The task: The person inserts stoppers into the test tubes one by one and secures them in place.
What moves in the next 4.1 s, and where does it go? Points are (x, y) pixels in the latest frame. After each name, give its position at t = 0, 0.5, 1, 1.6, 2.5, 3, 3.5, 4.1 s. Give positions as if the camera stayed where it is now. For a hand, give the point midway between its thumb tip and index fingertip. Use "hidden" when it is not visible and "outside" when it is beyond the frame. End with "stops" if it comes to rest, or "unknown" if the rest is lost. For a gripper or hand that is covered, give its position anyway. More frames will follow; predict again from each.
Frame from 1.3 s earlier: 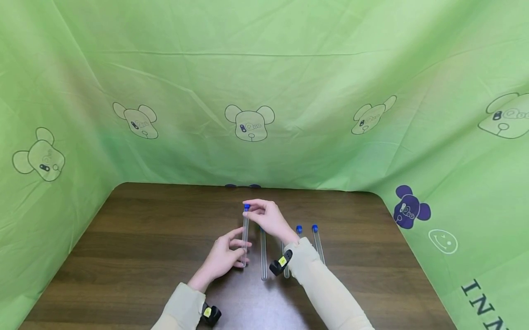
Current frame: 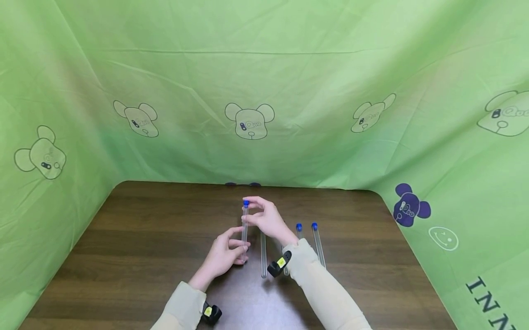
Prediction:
clear test tube with blue stopper: (245, 232) (245, 231) (245, 232) (246, 231) (246, 233) (244, 235) (243, 236) (241, 243)

